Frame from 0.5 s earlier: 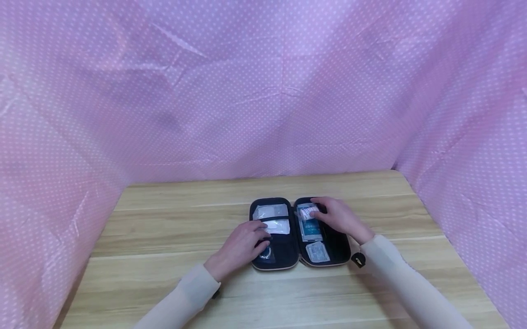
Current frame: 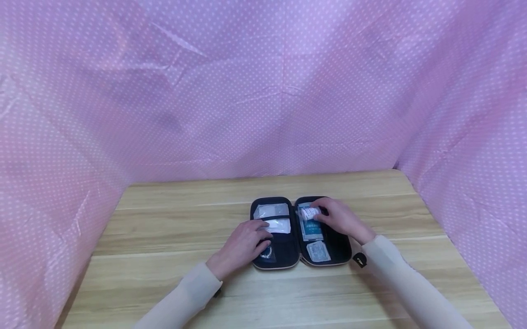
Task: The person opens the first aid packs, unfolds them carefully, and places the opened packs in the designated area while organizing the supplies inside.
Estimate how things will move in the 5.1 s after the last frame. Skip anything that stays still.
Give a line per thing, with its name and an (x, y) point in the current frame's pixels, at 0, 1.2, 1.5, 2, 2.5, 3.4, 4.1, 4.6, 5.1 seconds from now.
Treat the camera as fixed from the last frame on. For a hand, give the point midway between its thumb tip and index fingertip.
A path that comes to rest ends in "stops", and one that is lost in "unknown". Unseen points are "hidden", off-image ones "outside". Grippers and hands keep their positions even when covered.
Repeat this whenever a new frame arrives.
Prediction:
small white wrapped bandage roll: (310, 213) (298, 218) (293, 221) (288, 220) (285, 224) (282, 230) (282, 237) (282, 242) (282, 245)
right hand: (312, 212) (298, 218) (293, 218) (287, 218) (282, 221) (279, 224) (278, 232) (279, 249) (280, 254)

